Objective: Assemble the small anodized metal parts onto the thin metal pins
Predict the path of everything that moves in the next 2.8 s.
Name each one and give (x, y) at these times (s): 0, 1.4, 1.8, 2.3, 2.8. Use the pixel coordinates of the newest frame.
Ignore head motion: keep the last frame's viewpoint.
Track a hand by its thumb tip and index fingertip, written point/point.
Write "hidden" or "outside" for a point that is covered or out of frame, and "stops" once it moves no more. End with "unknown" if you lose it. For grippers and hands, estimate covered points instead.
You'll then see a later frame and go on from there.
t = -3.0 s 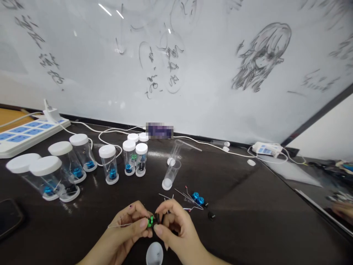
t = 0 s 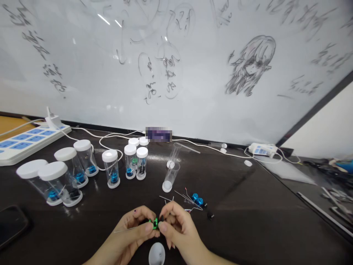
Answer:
right hand: (159, 225)/(162, 220) (160, 224)/(161, 226) (162, 219)/(162, 229) (165, 217)/(162, 232) (165, 218)/(163, 233)

